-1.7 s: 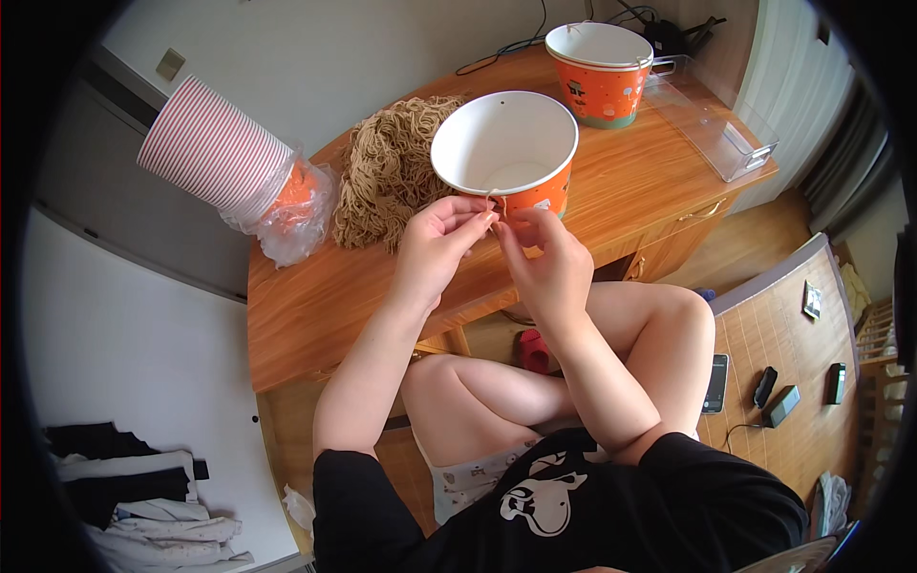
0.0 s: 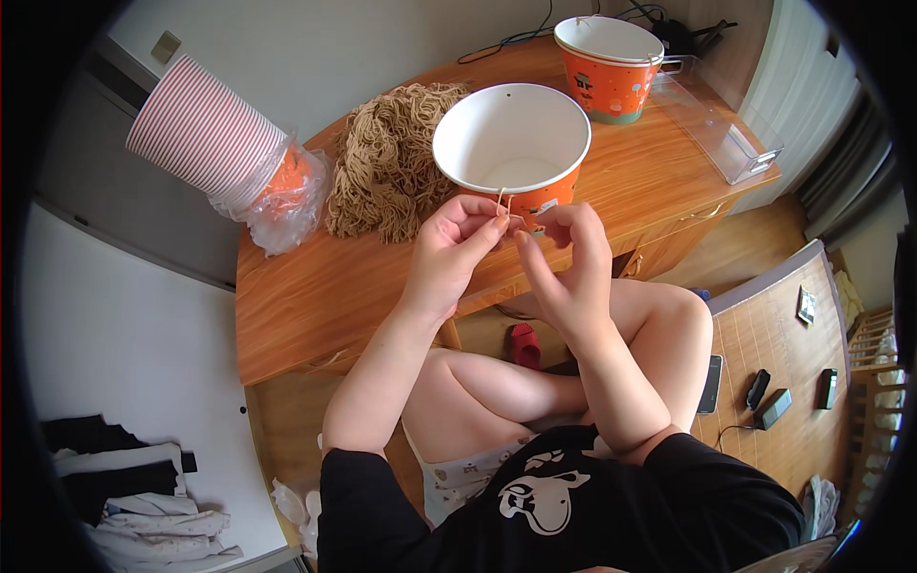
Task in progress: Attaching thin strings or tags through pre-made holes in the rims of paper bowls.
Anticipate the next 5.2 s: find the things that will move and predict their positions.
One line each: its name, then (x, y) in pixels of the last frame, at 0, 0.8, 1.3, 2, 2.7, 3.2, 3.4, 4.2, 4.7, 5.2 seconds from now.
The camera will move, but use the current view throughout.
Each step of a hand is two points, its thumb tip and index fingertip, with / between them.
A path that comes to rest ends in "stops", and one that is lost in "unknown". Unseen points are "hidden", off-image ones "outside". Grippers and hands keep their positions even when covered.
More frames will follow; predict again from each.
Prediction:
orange paper bowl: (512, 149) (507, 150) (497, 155) (501, 154) (501, 153) (501, 153) (501, 153) (496, 150) stops
thin tan string: (509, 215) (496, 222) (495, 208) (505, 252) (509, 247) (506, 255) (500, 252) (502, 254) (503, 248) (518, 228)
left hand: (497, 218)/(499, 211) (488, 222)/(489, 214) (492, 218)/(494, 212) (489, 217)/(494, 214) (485, 220)/(494, 216) (484, 213)/(497, 209) (482, 211)/(494, 206) (482, 214)/(492, 207) (480, 212)/(491, 204) (465, 204)/(473, 200)
right hand: (521, 236)/(538, 223) (518, 224)/(498, 205) (526, 207)/(507, 195) (520, 229)/(513, 217) (506, 224)/(504, 208) (511, 228)/(513, 217) (513, 241)/(503, 231) (514, 199)/(491, 189) (509, 197)/(497, 190) (520, 171)/(512, 164)

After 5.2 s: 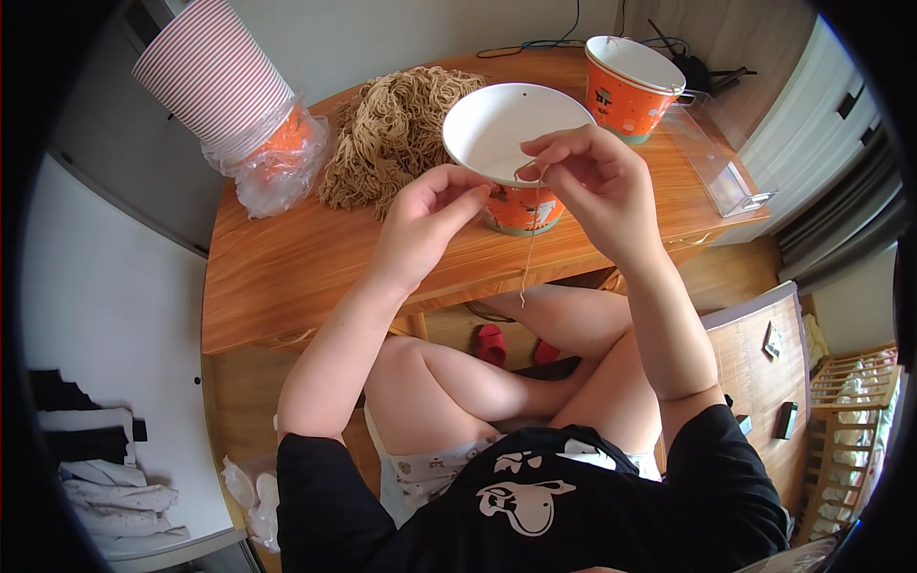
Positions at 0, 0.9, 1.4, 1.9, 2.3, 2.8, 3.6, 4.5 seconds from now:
thin tan string: (536, 222) (534, 266) (524, 284) (510, 261) (507, 254) stops
left hand: (483, 190)/(490, 188) (492, 218)/(498, 236) (508, 246)/(527, 263) (501, 218)/(517, 228) (496, 202)/(513, 213) (501, 193)/(515, 206) stops
right hand: (547, 167)/(542, 158) (555, 240)/(550, 237) (533, 284)/(524, 268) (524, 292)/(512, 281) (523, 290)/(511, 278) (523, 288)/(513, 274) stops

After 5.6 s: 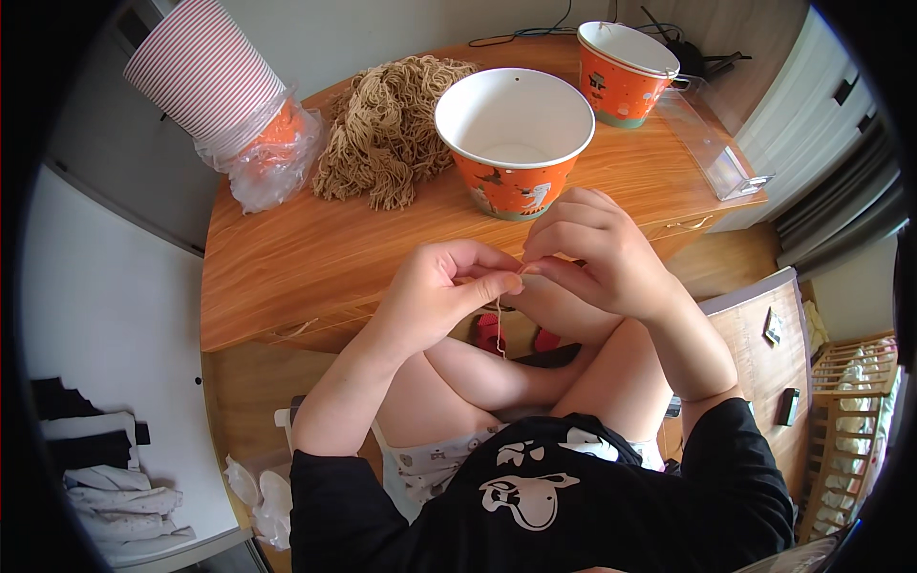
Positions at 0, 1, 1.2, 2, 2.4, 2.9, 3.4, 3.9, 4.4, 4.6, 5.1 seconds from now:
orange paper bowl: (514, 136) (514, 136) (514, 136) (515, 131) (525, 135) (533, 138) (537, 145) (532, 143) (535, 138) (534, 130) (521, 117)
thin tan string: (500, 304) (518, 251) (520, 235) (501, 181) (505, 175) (501, 174) (498, 187) (503, 183) (539, 244) (561, 237) (563, 262)
left hand: (512, 275)/(516, 269) (508, 252)/(504, 246) (511, 242)/(507, 237) (499, 187)/(494, 188) (502, 185)/(496, 189) (502, 182)/(495, 189) (485, 187)/(488, 197) (499, 170)/(509, 189) (548, 194)/(553, 194) (537, 186)/(540, 179) (494, 171)/(515, 162)
right hand: (539, 274)/(539, 263) (514, 238)/(527, 247) (523, 225)/(540, 226) (534, 179)/(535, 172) (536, 148)/(531, 144) (525, 164)/(523, 162) (526, 164)/(524, 159) (541, 164)/(542, 151) (572, 162)/(576, 150) (577, 170)/(579, 158) (554, 193)/(547, 175)

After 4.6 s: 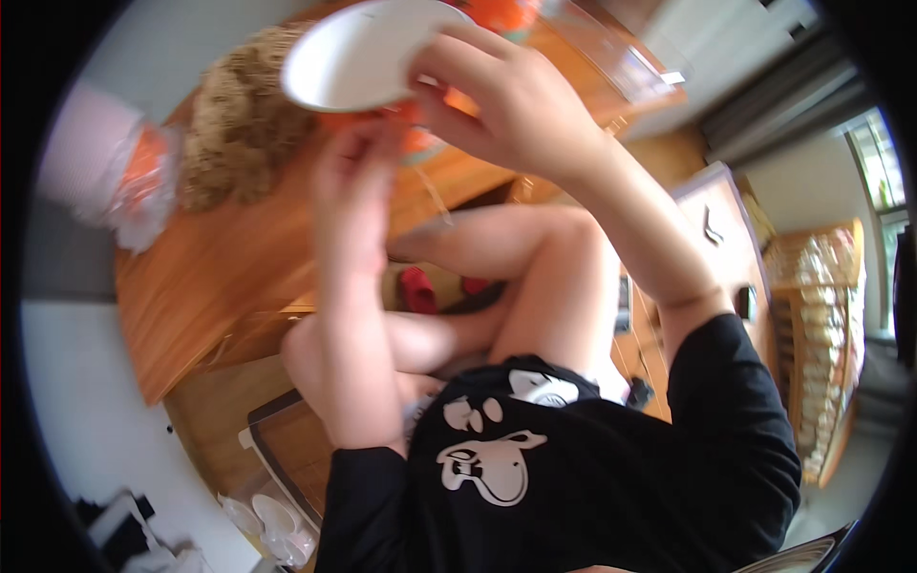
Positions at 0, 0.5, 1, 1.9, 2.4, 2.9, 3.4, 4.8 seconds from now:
orange paper bowl: (372, 72) (364, 63) (360, 65) (371, 86) (354, 101) (330, 112) (330, 111) (356, 102)
thin tan string: (427, 183) (445, 208) (445, 208) (383, 195) (355, 161) (342, 178) (342, 176) (378, 193)
left hand: (389, 133)/(394, 124) (340, 130)/(367, 113) (338, 131)/(364, 115) (363, 149)/(370, 151) (357, 167)/(359, 167) (360, 184)/(356, 174) (356, 189)/(355, 177) (357, 179)/(370, 175)
right hand: (425, 101)/(422, 86) (401, 136)/(392, 117) (399, 153)/(386, 141) (384, 194)/(371, 178) (390, 165)/(365, 149) (364, 180)/(339, 168) (365, 180)/(336, 171) (394, 178)/(384, 166)

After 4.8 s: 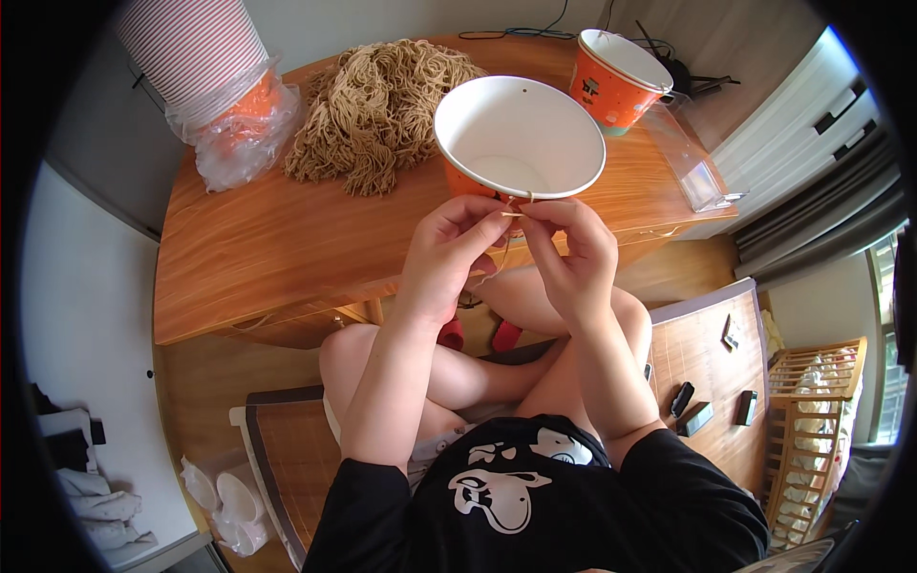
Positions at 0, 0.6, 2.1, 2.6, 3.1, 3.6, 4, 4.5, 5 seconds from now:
orange paper bowl: (519, 146) (511, 135) (507, 137) (508, 136) (508, 137) (496, 138) stops
thin tan string: (510, 229) (508, 204) (501, 208) (503, 218) (509, 209) (498, 230) (513, 209) (511, 219) (509, 217)
left hand: (498, 211)/(503, 212) (495, 212)/(500, 200) (481, 203)/(497, 204) (485, 207)/(490, 208) (495, 209)/(506, 211) (486, 211)/(494, 207) (506, 217)/(513, 207) (493, 207)/(510, 203) (494, 206)/(494, 202)
right hand: (527, 221)/(526, 209) (519, 216)/(515, 200) (526, 202)/(543, 192) (525, 207)/(535, 196) (518, 201)/(527, 193) (537, 208)/(542, 188) (523, 211)/(534, 201) (519, 219)/(539, 200) (517, 222)/(521, 193)

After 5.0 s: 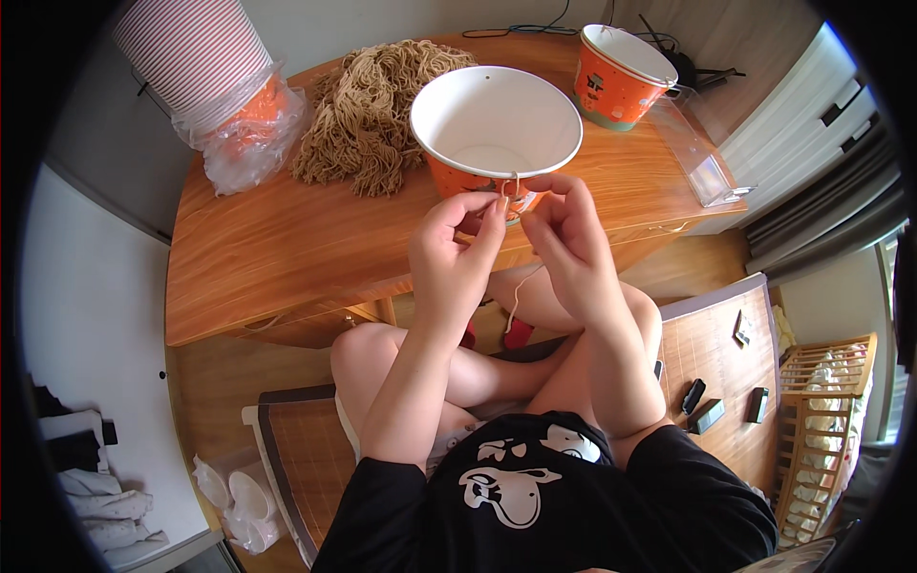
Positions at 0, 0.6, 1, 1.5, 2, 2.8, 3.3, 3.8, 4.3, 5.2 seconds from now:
thin tan string: (516, 215) (503, 198) (501, 201) (511, 197) (480, 248) outside outside outside (571, 506) (575, 199)
left hand: (501, 204)/(500, 200) (499, 210)/(497, 201) (491, 204)/(500, 201) (493, 197)/(511, 206) (465, 280)/(469, 298) unknown
right hand: (524, 220)/(527, 191) (534, 201)/(519, 189) (532, 207)/(521, 198) (530, 211)/(528, 199) (595, 310)/(603, 279) unknown

